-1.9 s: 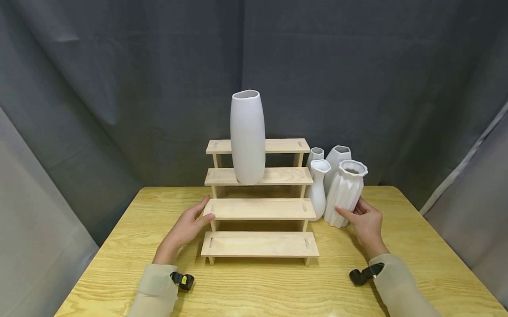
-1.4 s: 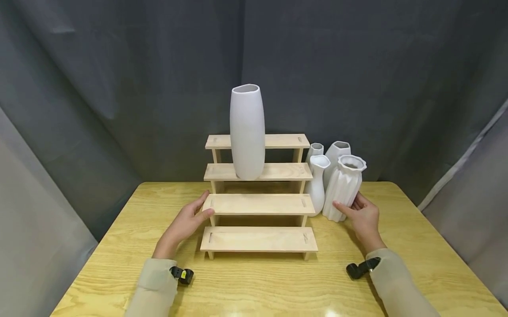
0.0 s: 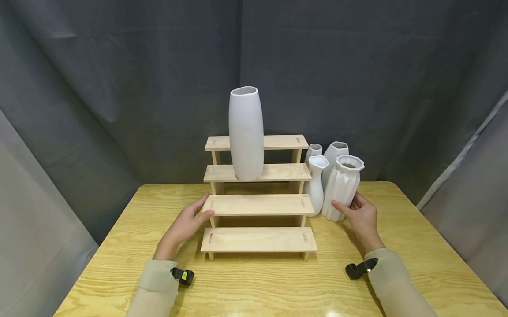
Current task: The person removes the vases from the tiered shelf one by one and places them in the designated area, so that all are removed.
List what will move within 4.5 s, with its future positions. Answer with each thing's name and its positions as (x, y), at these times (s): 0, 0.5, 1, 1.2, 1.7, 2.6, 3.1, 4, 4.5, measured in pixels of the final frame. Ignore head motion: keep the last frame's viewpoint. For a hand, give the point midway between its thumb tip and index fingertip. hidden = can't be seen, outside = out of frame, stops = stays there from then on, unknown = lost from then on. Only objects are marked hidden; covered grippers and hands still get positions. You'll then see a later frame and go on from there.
right hand: (346, 193) (349, 194) (353, 195) (353, 196) (356, 199) (344, 203) (335, 203) (326, 200) (316, 196)

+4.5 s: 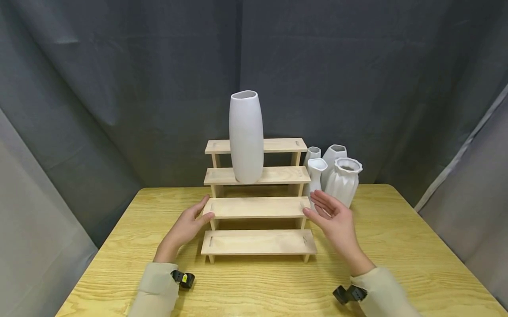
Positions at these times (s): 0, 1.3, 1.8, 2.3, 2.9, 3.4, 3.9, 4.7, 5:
right hand: (316, 198) (296, 183) (288, 177) (282, 170) (273, 162) (266, 158) (259, 153) (252, 149) (252, 150)

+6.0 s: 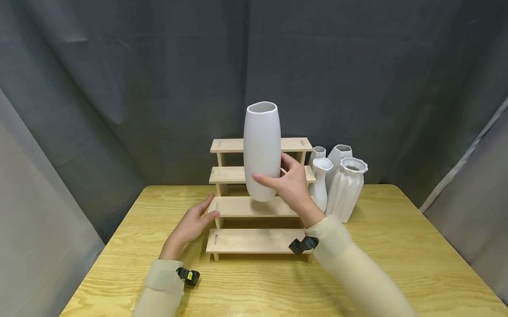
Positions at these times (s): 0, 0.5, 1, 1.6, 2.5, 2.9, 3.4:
tall smooth white vase: (262, 151) (269, 159) (277, 166) (286, 177) (301, 188) (305, 193) (313, 199)
right hand: (268, 164) (275, 171) (281, 179) (291, 190) (305, 200) (310, 204) (316, 210)

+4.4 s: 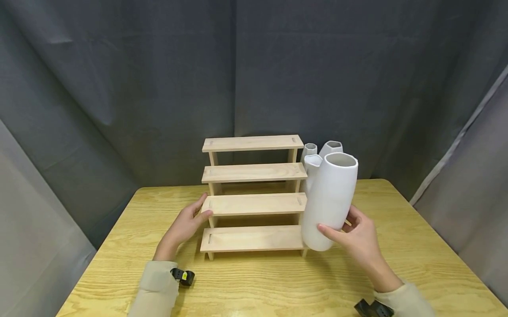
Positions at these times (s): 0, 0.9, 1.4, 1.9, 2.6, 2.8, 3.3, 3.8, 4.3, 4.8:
tall smooth white vase: hidden (341, 203) (344, 200) (340, 200) (332, 196) (332, 195) (331, 197) (327, 198) stops

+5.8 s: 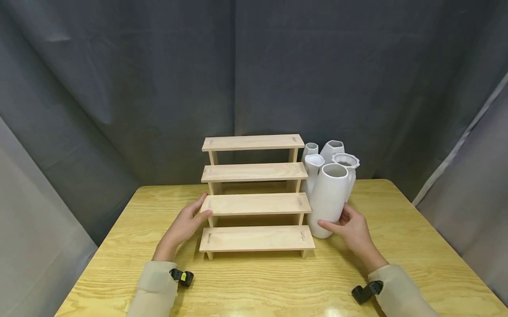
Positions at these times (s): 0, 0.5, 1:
right hand: (330, 209) (340, 208) (347, 212)

